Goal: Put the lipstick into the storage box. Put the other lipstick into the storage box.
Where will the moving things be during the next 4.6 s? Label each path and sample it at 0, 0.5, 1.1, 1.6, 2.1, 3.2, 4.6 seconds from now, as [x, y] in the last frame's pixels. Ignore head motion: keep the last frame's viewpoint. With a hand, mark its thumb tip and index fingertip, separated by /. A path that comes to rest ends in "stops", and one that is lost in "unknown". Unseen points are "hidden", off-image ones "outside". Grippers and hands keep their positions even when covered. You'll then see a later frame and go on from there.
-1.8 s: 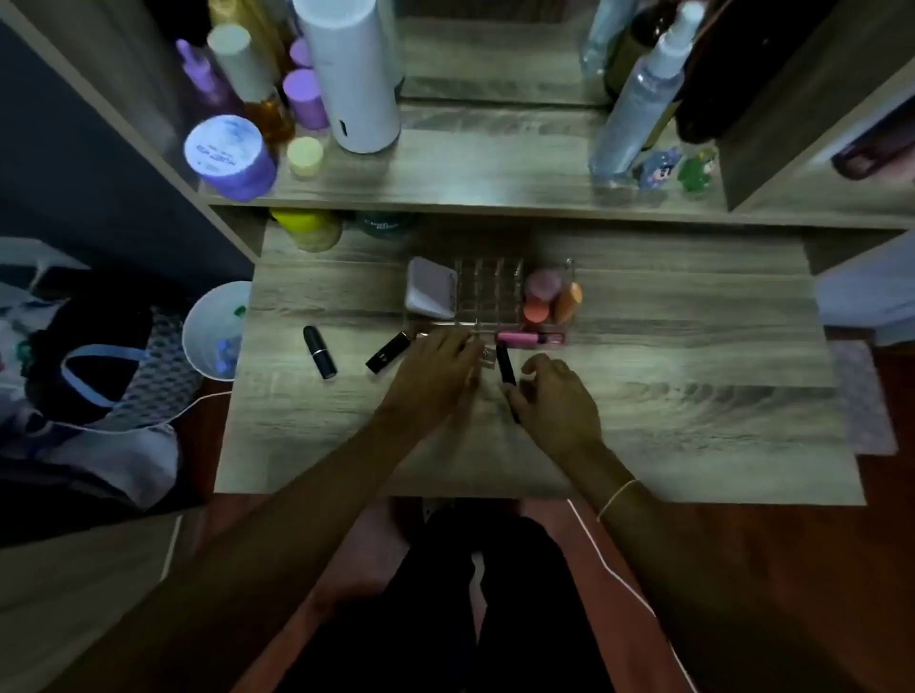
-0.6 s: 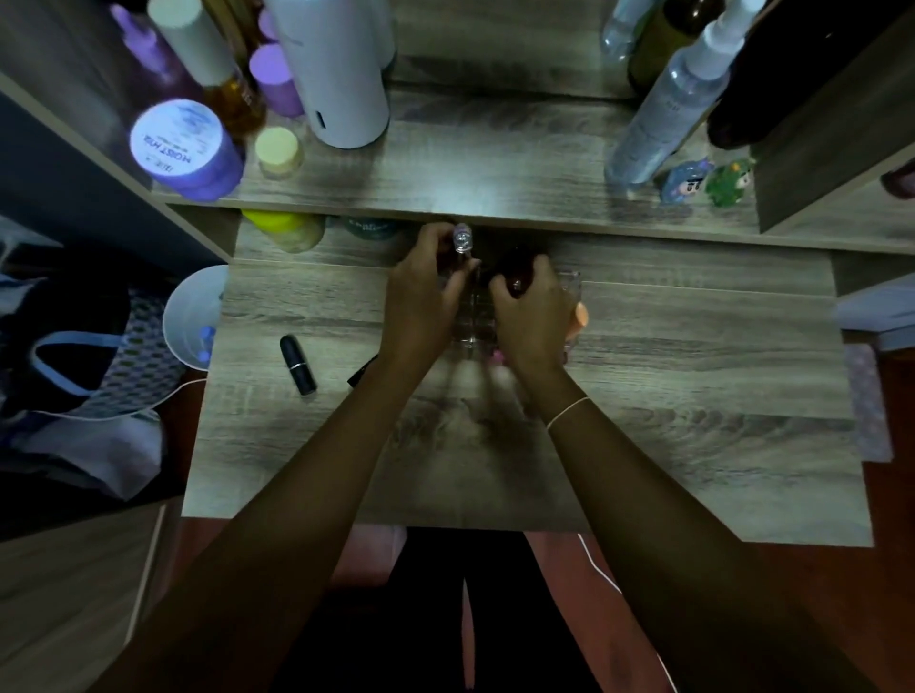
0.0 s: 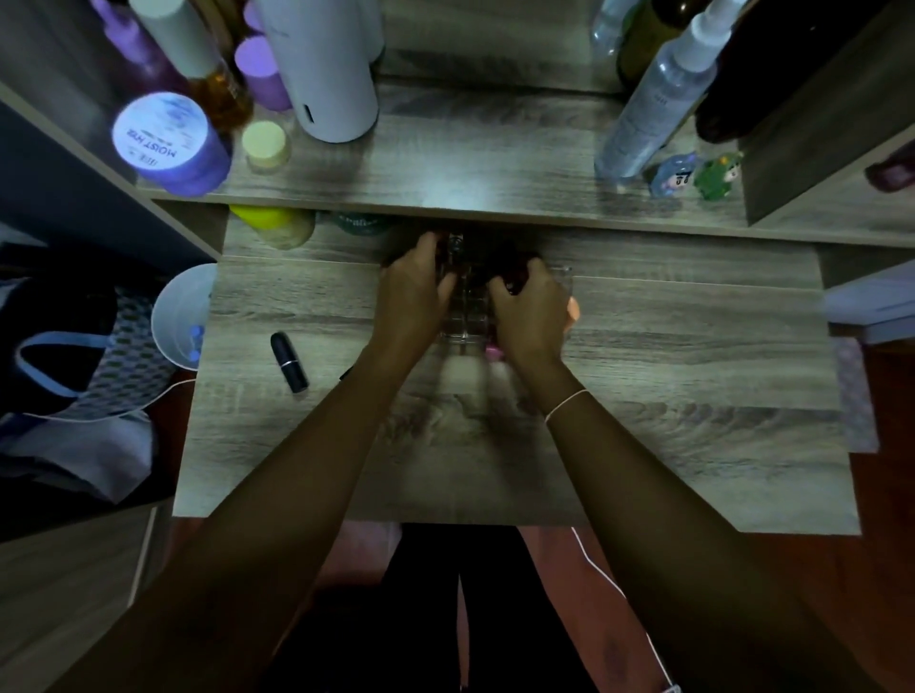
slim black lipstick tube: [493, 266] [473, 255] stops
pink lip gloss tube: [496, 351] [496, 351] [496, 351] [492, 375] [537, 346] [493, 293] [474, 284]
square black lipstick: [346, 374] [346, 374] [367, 364] [376, 377] [444, 282] [455, 294] [455, 294]
left hand: [453, 273]/[442, 242] [443, 292]/[418, 250] [381, 379]/[365, 350] [393, 380]/[384, 358] [447, 301]/[443, 267] [443, 373]/[442, 337] [255, 448]/[222, 415]
right hand: [499, 275]/[511, 274] [502, 341]/[511, 327] [518, 387]/[540, 359] [505, 386]/[524, 362] [522, 344]/[527, 335] [480, 299]/[493, 288] [288, 368]/[305, 344]

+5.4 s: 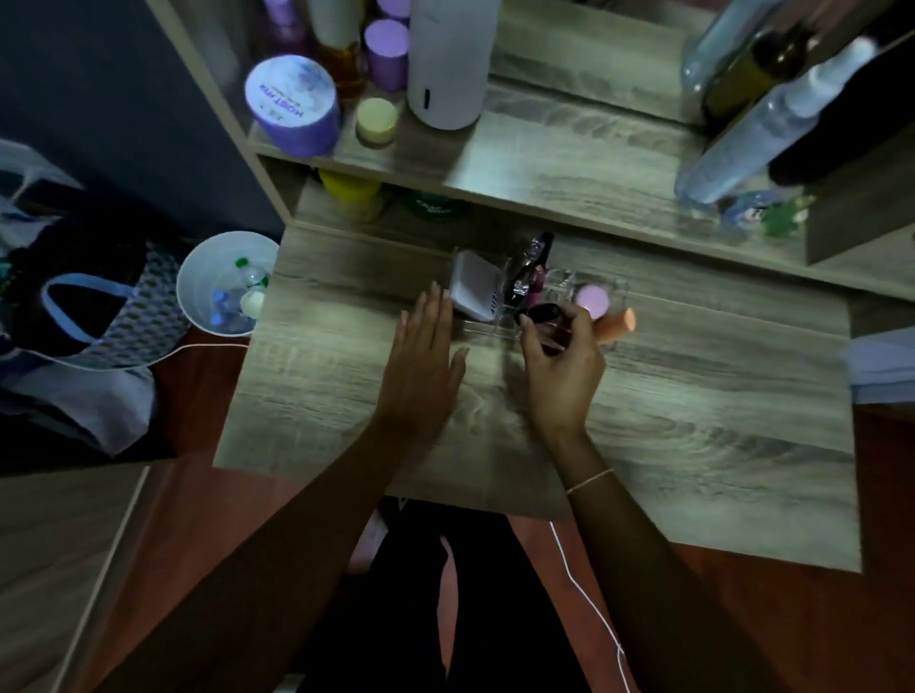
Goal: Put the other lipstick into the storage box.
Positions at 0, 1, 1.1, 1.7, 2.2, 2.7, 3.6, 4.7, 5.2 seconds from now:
pink lip gloss tube: [538, 281] [538, 281] [538, 281] [538, 281] [547, 287] [544, 286] [543, 299] stops
black bullet lipstick with silver band: [543, 314] [525, 319] [526, 320] [510, 311] stops
left hand: [464, 348]/[444, 294] [461, 345]/[436, 291] [462, 343]/[436, 290] [466, 305]/[440, 256] [488, 248]/[479, 210] [486, 258]/[479, 222] [513, 261]/[505, 224] [504, 286]/[493, 248] [507, 290]/[498, 249]
right hand: [526, 320]/[546, 307] [507, 327]/[521, 306] [508, 327]/[521, 305] [562, 363]/[573, 350] [532, 286]/[550, 269] [539, 290]/[553, 281] [569, 264]/[552, 252] [549, 266]/[546, 247] [552, 268]/[554, 257]

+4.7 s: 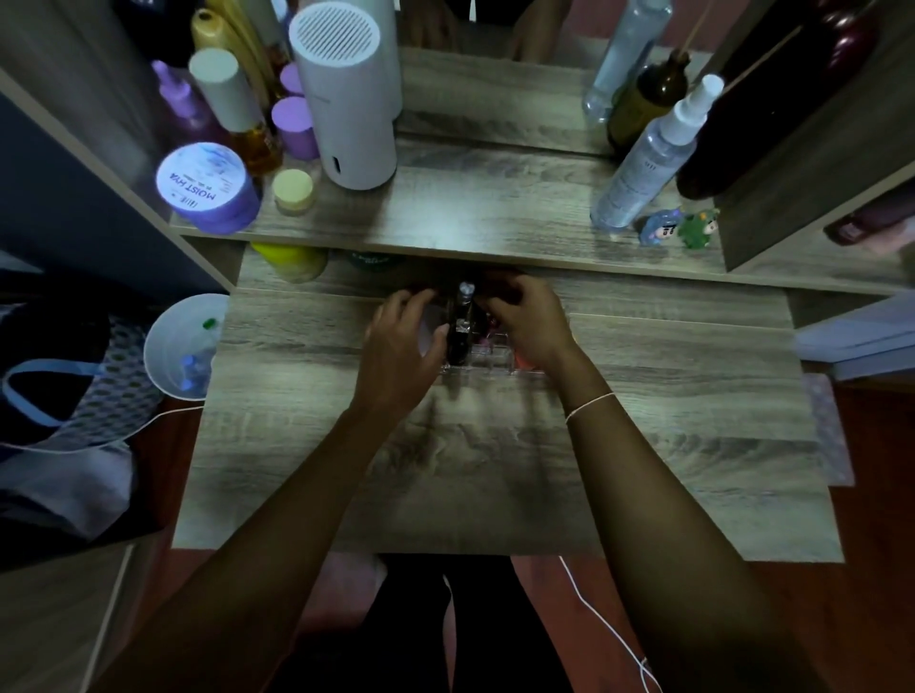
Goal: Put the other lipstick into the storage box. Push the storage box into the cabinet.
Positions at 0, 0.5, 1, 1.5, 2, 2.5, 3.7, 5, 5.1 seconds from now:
clear acrylic storage box: [480, 340] [480, 340] [480, 340] [480, 340] [480, 340] [480, 340] [480, 340] [545, 361] [557, 362]
left hand: [444, 328]/[429, 292] [446, 332]/[433, 293] [449, 331]/[436, 291] [446, 334]/[434, 293] [439, 336]/[427, 296] [438, 335]/[425, 296] [418, 389]/[367, 335] [494, 413]/[449, 341] [506, 416]/[461, 344]
right hand: [486, 302]/[484, 284] [488, 304]/[491, 292] [482, 314]/[486, 298] [465, 324]/[482, 300] [483, 303]/[494, 291] [484, 305]/[494, 291] [517, 434]/[574, 384] [564, 420]/[627, 373] [574, 421]/[636, 375]

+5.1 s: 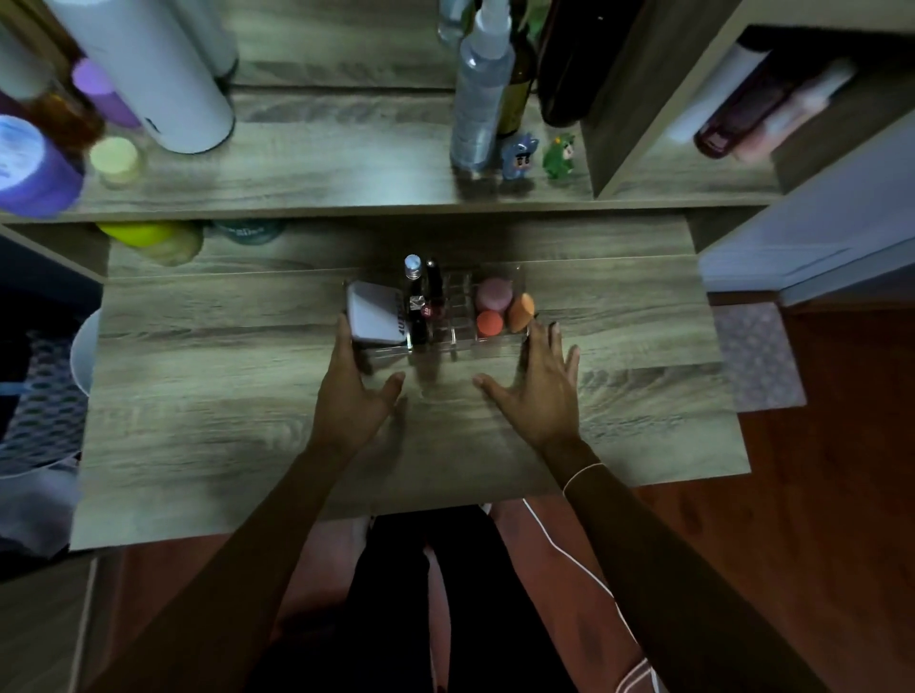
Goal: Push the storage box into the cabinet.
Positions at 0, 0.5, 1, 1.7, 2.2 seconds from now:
clear acrylic storage box: [439, 313] [526, 312] [595, 305] [615, 298] [616, 296]
left hand: [403, 375]/[345, 307] [487, 372]/[440, 311] [552, 363]/[513, 298] [572, 354]/[540, 299] [570, 353]/[543, 298]
right hand: [475, 372]/[536, 319] [556, 368]/[611, 323] [614, 359]/[670, 320] [629, 349]/[687, 312] [630, 348]/[690, 308]

